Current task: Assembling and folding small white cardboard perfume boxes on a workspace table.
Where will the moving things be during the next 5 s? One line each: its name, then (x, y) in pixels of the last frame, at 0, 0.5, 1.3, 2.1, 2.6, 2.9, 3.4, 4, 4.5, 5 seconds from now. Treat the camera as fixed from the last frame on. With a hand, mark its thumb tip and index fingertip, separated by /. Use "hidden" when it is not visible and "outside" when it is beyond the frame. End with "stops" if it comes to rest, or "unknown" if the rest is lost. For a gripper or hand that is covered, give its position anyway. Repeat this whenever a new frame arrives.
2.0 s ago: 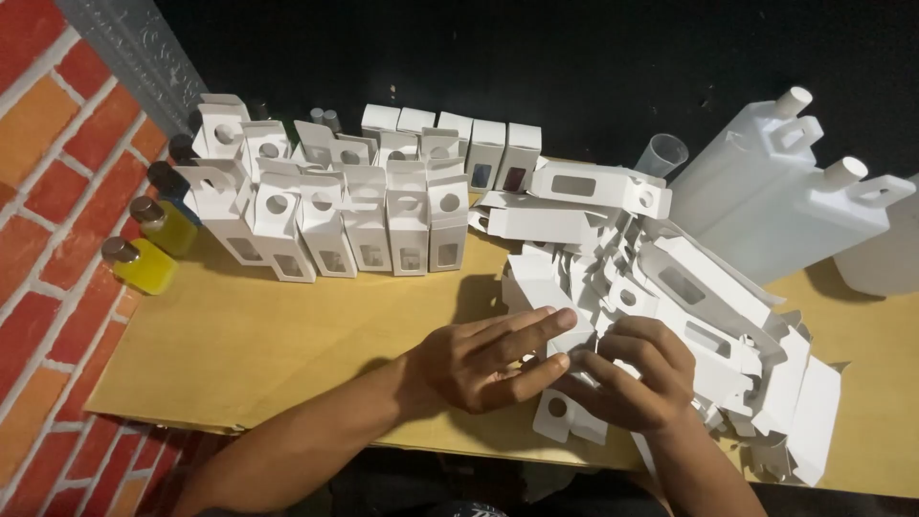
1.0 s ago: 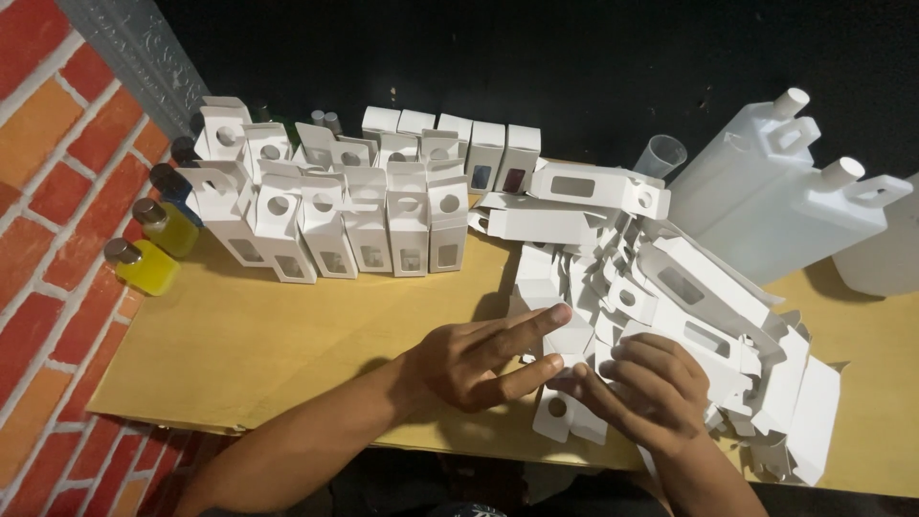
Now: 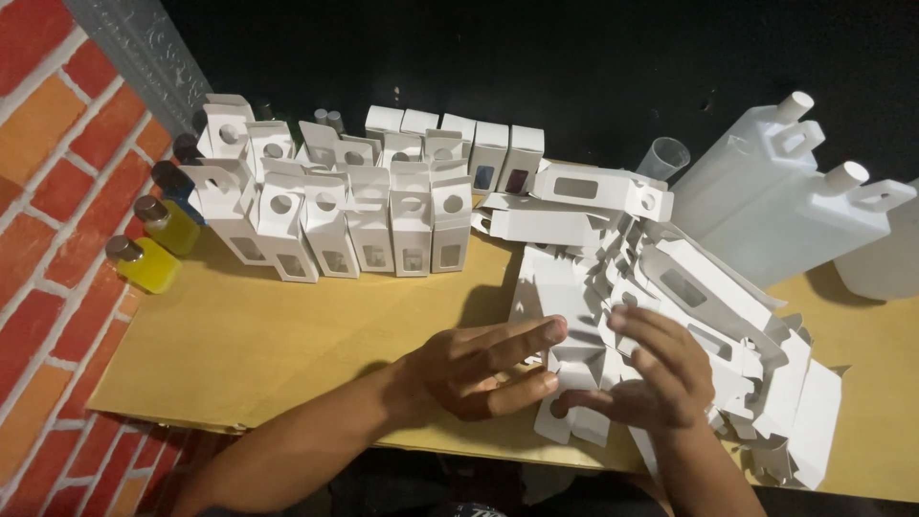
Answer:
white cardboard perfume box with window: (569, 327) (586, 281) (589, 289) (581, 305) (595, 298) (599, 307) (592, 353) (587, 360) (592, 345) (592, 348)
left hand: (554, 371)/(548, 377) (556, 357)/(577, 347) (544, 343)/(520, 294) (565, 363)/(571, 323) (545, 352)/(564, 345) (564, 373)/(540, 349) (546, 340)/(541, 329) (550, 345)/(577, 394) (583, 384)/(587, 403) (565, 370)/(557, 364)
right hand: (562, 402)/(638, 353) (570, 334)/(564, 320) (559, 338)/(556, 325) (602, 316)/(556, 295) (601, 358)/(584, 298) (592, 363)/(592, 309) (595, 381)/(598, 295) (585, 334)/(579, 293) (605, 378)/(596, 295) (585, 375)/(598, 293)

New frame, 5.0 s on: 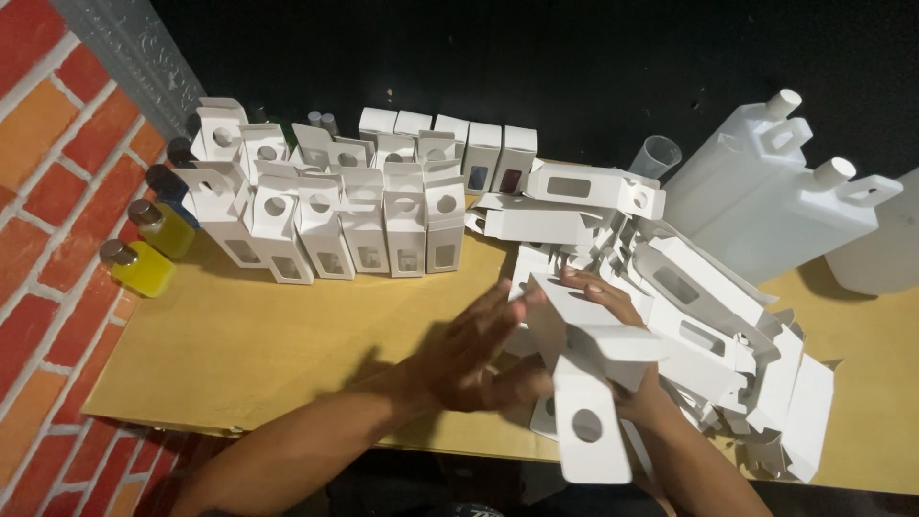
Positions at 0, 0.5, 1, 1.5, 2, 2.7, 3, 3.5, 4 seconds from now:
white cardboard perfume box with window: (583, 345) (605, 316) (601, 293) (595, 278) (584, 275) (572, 292) (566, 291) (558, 285) (567, 267)
left hand: (557, 367)/(548, 360) (552, 367)/(538, 333) (538, 364)/(539, 327) (533, 355)/(532, 328) (513, 349)/(499, 355) (544, 361)/(547, 314) (536, 345)/(554, 327) (539, 336)/(553, 339) (556, 354)/(514, 314)
right hand: (577, 372)/(588, 290) (597, 342)/(583, 285) (604, 342)/(605, 289) (593, 336)/(608, 279) (595, 332)/(597, 279) (573, 363)/(603, 293) (567, 369)/(597, 298) (562, 371)/(589, 299) (593, 353)/(576, 284)

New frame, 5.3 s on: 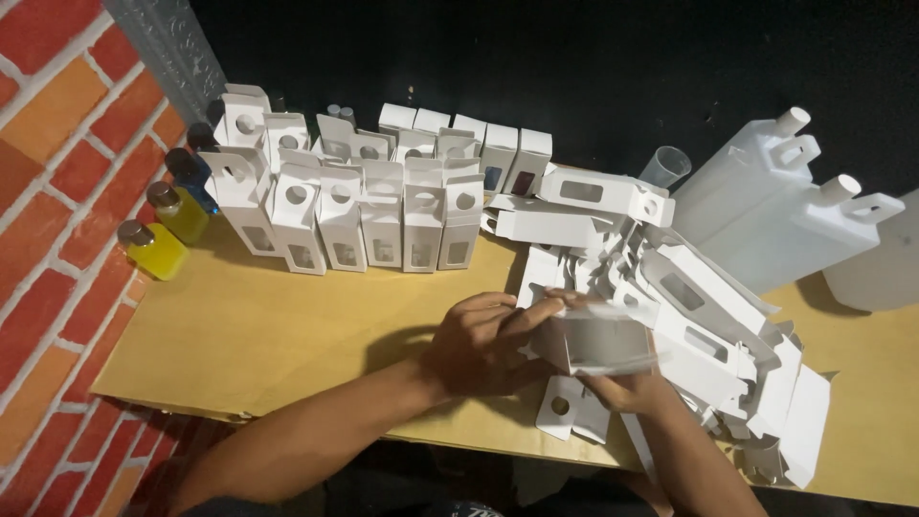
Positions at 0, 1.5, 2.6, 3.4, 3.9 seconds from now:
white cardboard perfume box with window: (586, 339) (441, 258) (449, 233) stops
left hand: (561, 367)/(557, 302) (566, 456)/(520, 407) (441, 323)/(419, 322) (414, 268)/(406, 284) (392, 276)/(383, 282)
right hand: (557, 364)/(556, 313) (454, 295)/(460, 280) (458, 277)/(463, 285) (466, 276)/(464, 279) (467, 278)/(464, 280)

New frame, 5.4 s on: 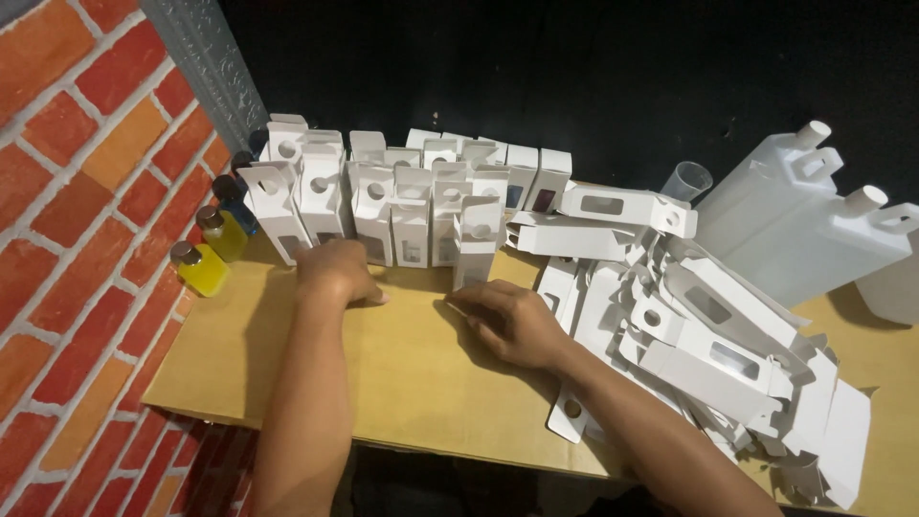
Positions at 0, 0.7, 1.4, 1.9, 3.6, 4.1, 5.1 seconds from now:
white cardboard perfume box with window: (843, 441) (843, 441) (843, 441) (813, 419) (863, 335) (625, 270) (593, 298)
left hand: (381, 299)/(356, 280) (458, 372)/(438, 353) (545, 437)/(546, 417) (543, 442)/(546, 422) (553, 430)/(553, 414) (567, 372)/(550, 371) (595, 374)/(581, 287)
right hand: (474, 317)/(455, 298) (493, 321)/(476, 320) (717, 235)/(715, 208) (789, 338)/(849, 322) outside (652, 255)/(680, 226) (597, 300)/(606, 282)

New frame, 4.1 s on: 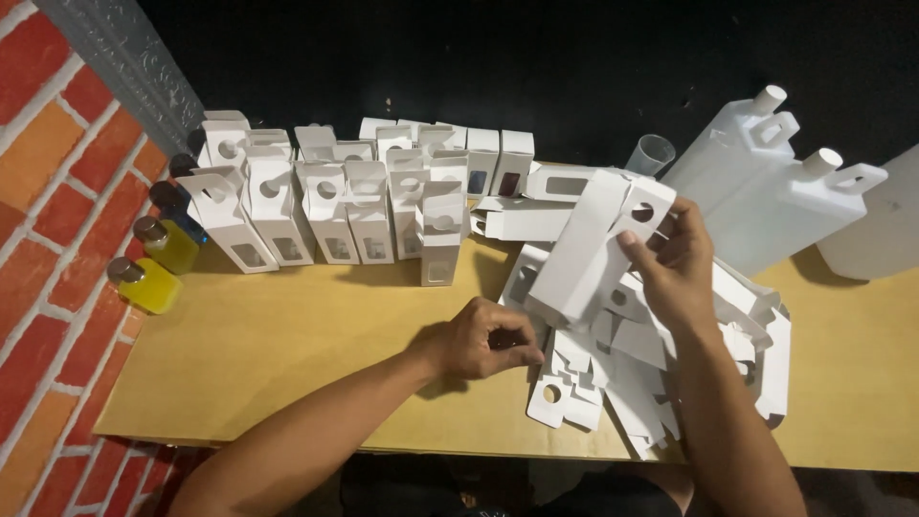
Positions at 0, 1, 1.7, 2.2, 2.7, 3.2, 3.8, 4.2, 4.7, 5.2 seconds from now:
white cardboard perfume box with window: (596, 251) (564, 283) (557, 286) (555, 275) (552, 273) (556, 284) (559, 308) (557, 309) (557, 315) (554, 301)
left hand: (544, 360)/(527, 359) (571, 361)/(552, 273) (551, 342)/(538, 268) (537, 332)/(520, 265) (545, 331)/(525, 277) (543, 330)/(526, 256) (533, 311)/(537, 269) (536, 311)/(537, 273) (529, 309)/(537, 276) (536, 313)/(530, 264)
right hand: (622, 234)/(648, 203) (570, 285)/(578, 265) (550, 302)/(587, 238) (569, 309)/(610, 223) (548, 311)/(574, 238) (554, 316)/(568, 268) (548, 322)/(563, 270) (548, 323)/(563, 273) (546, 324)/(561, 278) (555, 315)/(570, 271)

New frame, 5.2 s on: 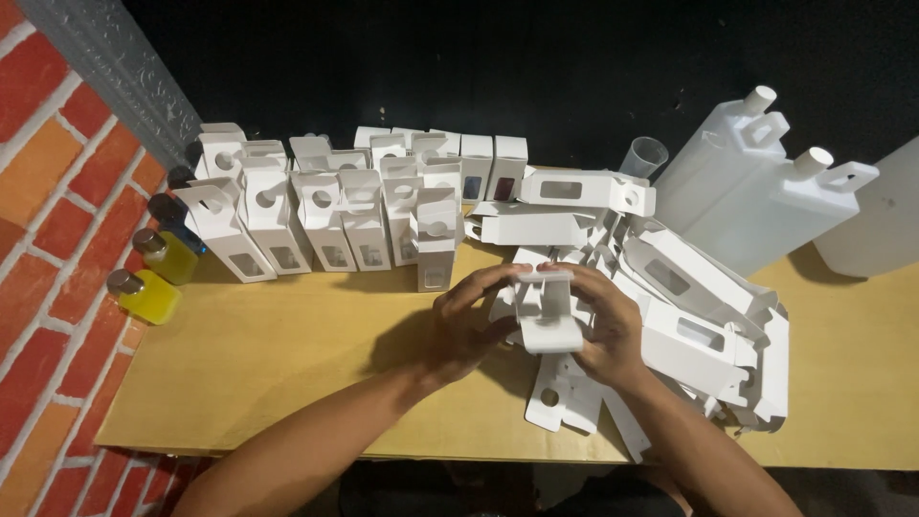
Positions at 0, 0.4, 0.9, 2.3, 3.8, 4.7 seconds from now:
white cardboard perfume box with window: (543, 307) (538, 285) (541, 313) (546, 313) (544, 321) (551, 317)
left hand: (526, 319)/(519, 271) (511, 318)/(504, 289) (512, 309)/(525, 275) (530, 344)/(520, 291) (528, 341)/(512, 294) (524, 335)/(529, 296)
right hand: (545, 321)/(558, 277) (564, 298)/(570, 254) (572, 298)/(547, 265) (531, 345)/(541, 299) (534, 322)/(547, 293) (576, 325)/(565, 286)

